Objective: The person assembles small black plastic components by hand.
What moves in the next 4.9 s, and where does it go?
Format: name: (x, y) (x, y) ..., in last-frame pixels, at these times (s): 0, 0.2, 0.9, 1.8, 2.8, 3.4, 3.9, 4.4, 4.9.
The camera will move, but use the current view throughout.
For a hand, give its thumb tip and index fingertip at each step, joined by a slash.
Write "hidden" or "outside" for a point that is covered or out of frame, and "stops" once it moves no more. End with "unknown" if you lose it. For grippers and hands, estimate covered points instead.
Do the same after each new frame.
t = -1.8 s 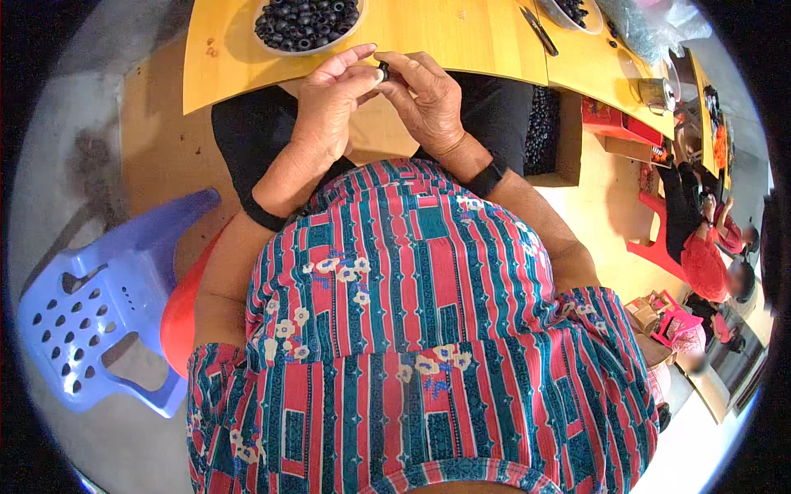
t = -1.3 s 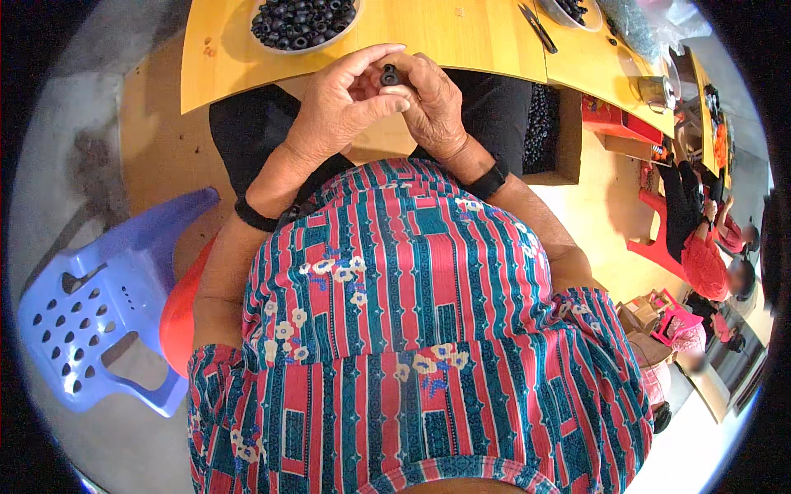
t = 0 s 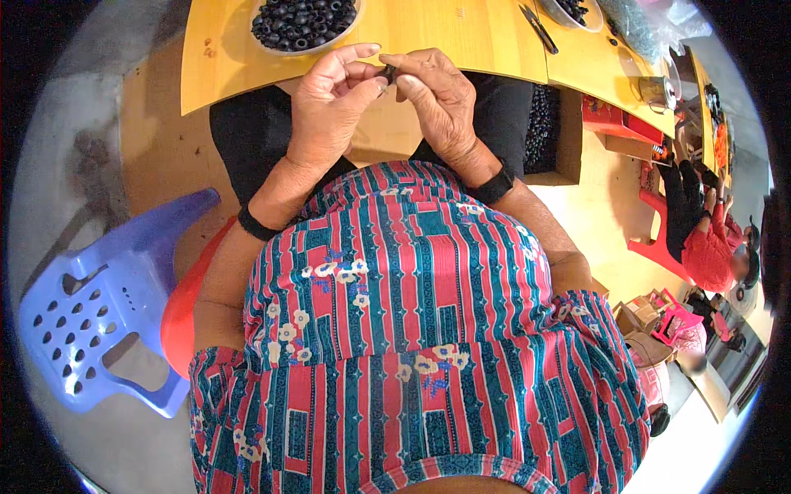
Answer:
left hand: (382, 83)/(376, 49) (386, 84)/(378, 48) (378, 80)/(381, 48) (374, 79)/(371, 52) (406, 99)/(400, 55) (413, 95)/(401, 61) (416, 91)/(404, 54) (421, 99)/(410, 55) (416, 97)/(410, 64)

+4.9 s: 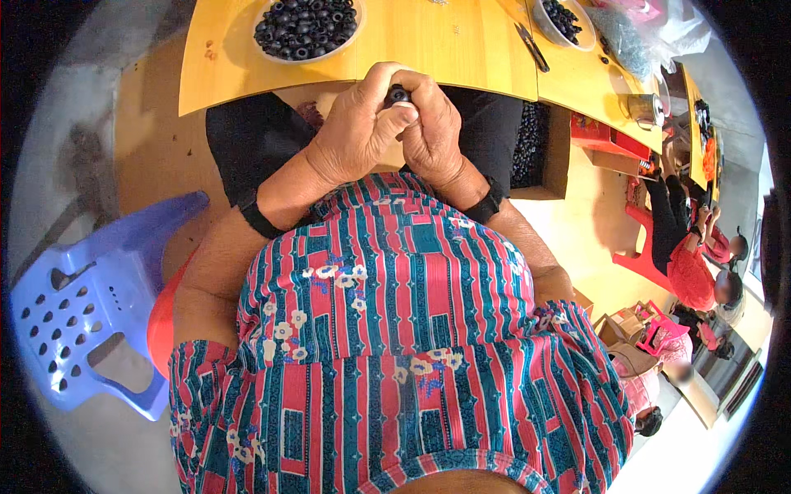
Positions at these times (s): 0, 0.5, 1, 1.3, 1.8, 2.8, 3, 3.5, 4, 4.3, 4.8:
small black plastic assembly: (397, 95) (406, 86) (397, 81) (390, 78) (398, 77) (394, 87) (393, 87) (387, 83) (389, 85) (392, 86) (391, 92)
left hand: (417, 109)/(412, 77) (419, 102)/(411, 71) (392, 94)/(393, 85) (387, 87)/(387, 78) (385, 86)/(388, 70) (381, 85)/(388, 83) (383, 85)/(388, 80) (375, 82)/(377, 67) (374, 84)/(377, 68) (390, 96)/(391, 69) (410, 113)/(398, 76)
right hand: (399, 102)/(394, 81) (400, 94)/(402, 74) (391, 95)/(393, 68) (397, 94)/(392, 68) (411, 77)/(400, 67) (390, 101)/(396, 70) (387, 102)/(395, 71) (384, 96)/(389, 68) (385, 96)/(389, 66) (392, 97)/(395, 72) (383, 102)/(390, 80)

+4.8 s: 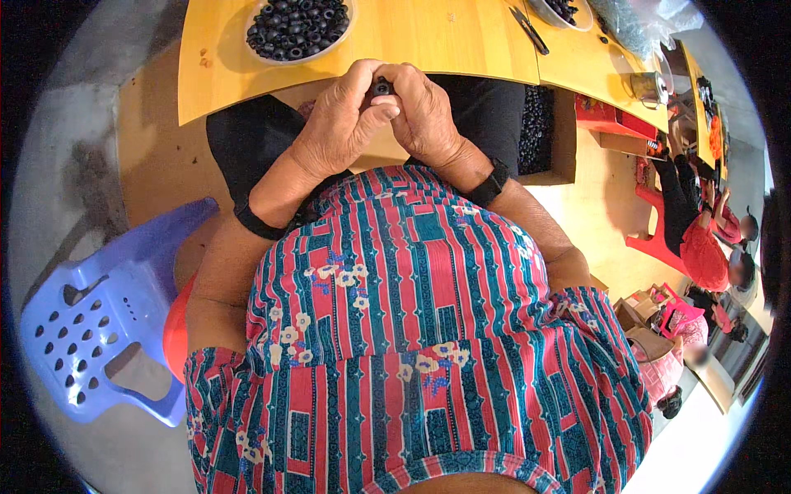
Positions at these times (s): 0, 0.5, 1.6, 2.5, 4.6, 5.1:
left hand: (403, 107)/(388, 71) (400, 99)/(388, 70) (316, 134)/(317, 127) (325, 139)/(328, 129) (298, 45)/(298, 30) (299, 34)/(296, 21)
right hand: (376, 98)/(380, 75) (378, 93)/(380, 73) outside outside (385, 41)/(372, 41) (447, 28)/(439, 30)

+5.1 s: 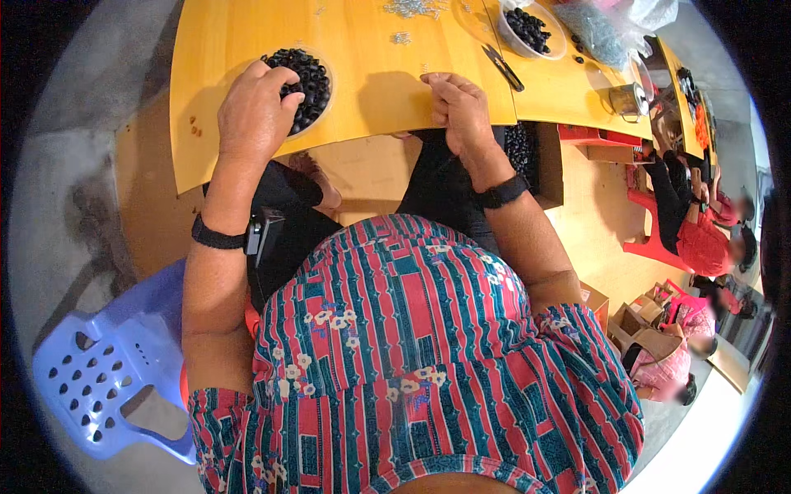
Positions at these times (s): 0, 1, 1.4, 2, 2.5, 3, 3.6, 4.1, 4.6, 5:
black plastic ring socket: hidden (353, 128) (376, 106) (378, 100) (375, 99) (375, 101) (368, 110) (341, 141) (338, 146) (341, 147)
left hand: (294, 96)/(289, 83) (348, 136)/(351, 123) (373, 113)/(374, 100) (375, 106)/(371, 93) (373, 107)/(368, 95) (374, 109)/(369, 98) (368, 117)/(368, 109) (340, 147)/(343, 139) (334, 153)/(340, 143) (337, 156)/(343, 145)
right hand: (430, 77)/(422, 79) (420, 70)/(428, 68) (415, 70)/(423, 65) (389, 95)/(390, 99) (388, 98)/(390, 102) (380, 100)/(382, 103) (418, 93)/(411, 90) (389, 124)/(373, 109) (375, 134)/(365, 121) (386, 131)/(372, 119)

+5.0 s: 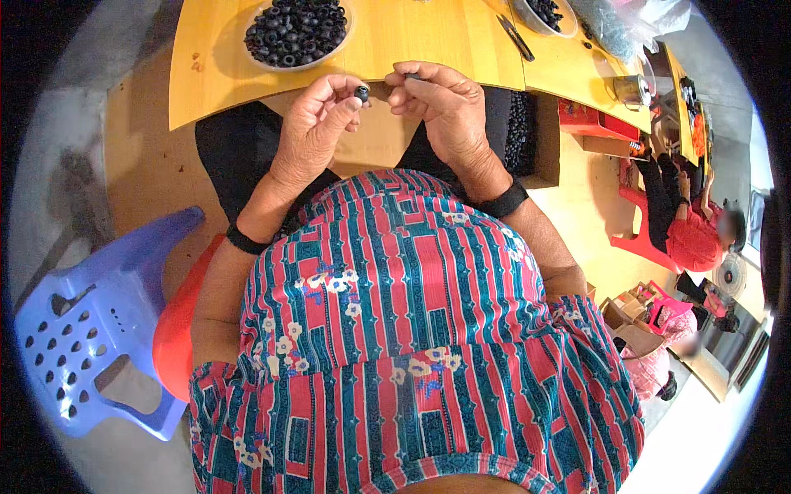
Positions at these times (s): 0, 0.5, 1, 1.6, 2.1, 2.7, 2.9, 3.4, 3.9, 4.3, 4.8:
black plastic ring socket: (361, 93) (363, 95) (364, 94) (371, 96) (375, 102) (376, 106) (377, 106) (376, 107) (368, 103) stops
small black plastic insert: (412, 77) (403, 82) (394, 87) (387, 92) (388, 92) (386, 96) (384, 97) (382, 100) (377, 101) stops
left hand: (356, 100)/(362, 92) (360, 101)/(365, 94) (360, 101)/(366, 90) (366, 106)/(368, 94) (369, 106)/(369, 95) (370, 110)/(371, 99) (372, 111)/(371, 101) (373, 112)/(370, 105) (364, 104)/(371, 96) (359, 100)/(369, 87) (359, 104)/(365, 89)
right hand: (412, 81)/(398, 68) (404, 86)/(394, 67) (400, 91)/(391, 79) (398, 86)/(386, 81) (398, 87)/(385, 81) (394, 90)/(382, 85) (394, 92)/(381, 87) (391, 96)/(380, 90) (383, 102)/(374, 94) stops

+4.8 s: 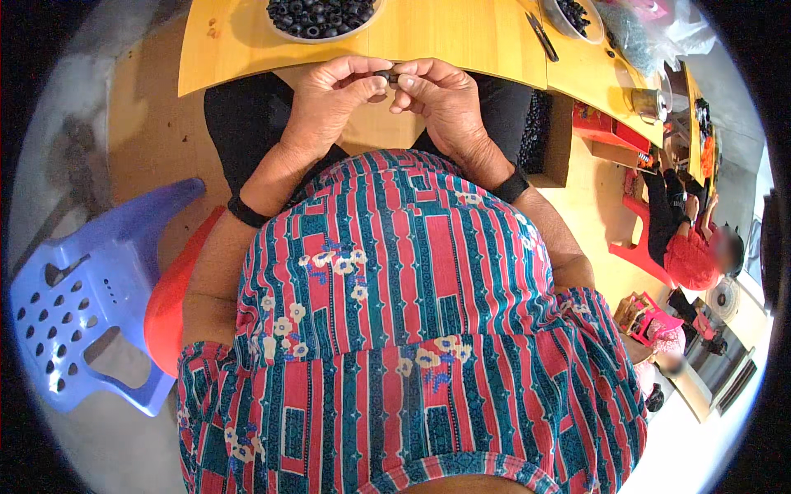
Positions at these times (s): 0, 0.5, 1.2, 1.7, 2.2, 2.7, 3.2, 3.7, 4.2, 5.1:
black plastic ring socket: (384, 78) (385, 79) (383, 83) (384, 91) (386, 95) (384, 97) (385, 87) (394, 83) (387, 82) (385, 84)
small black plastic insert: (394, 79) (393, 81) (389, 86) (392, 93) (392, 97) (390, 98) (390, 91) (399, 88) (392, 87) (389, 90)
right hand: (404, 78)/(396, 73) (400, 79)/(396, 75) (397, 87)/(392, 79) (397, 92)/(376, 78) (396, 101)/(371, 85) (397, 102)/(373, 89) (397, 94)/(380, 82) (399, 95)/(387, 72) (395, 97)/(393, 75) (392, 97)/(382, 75)

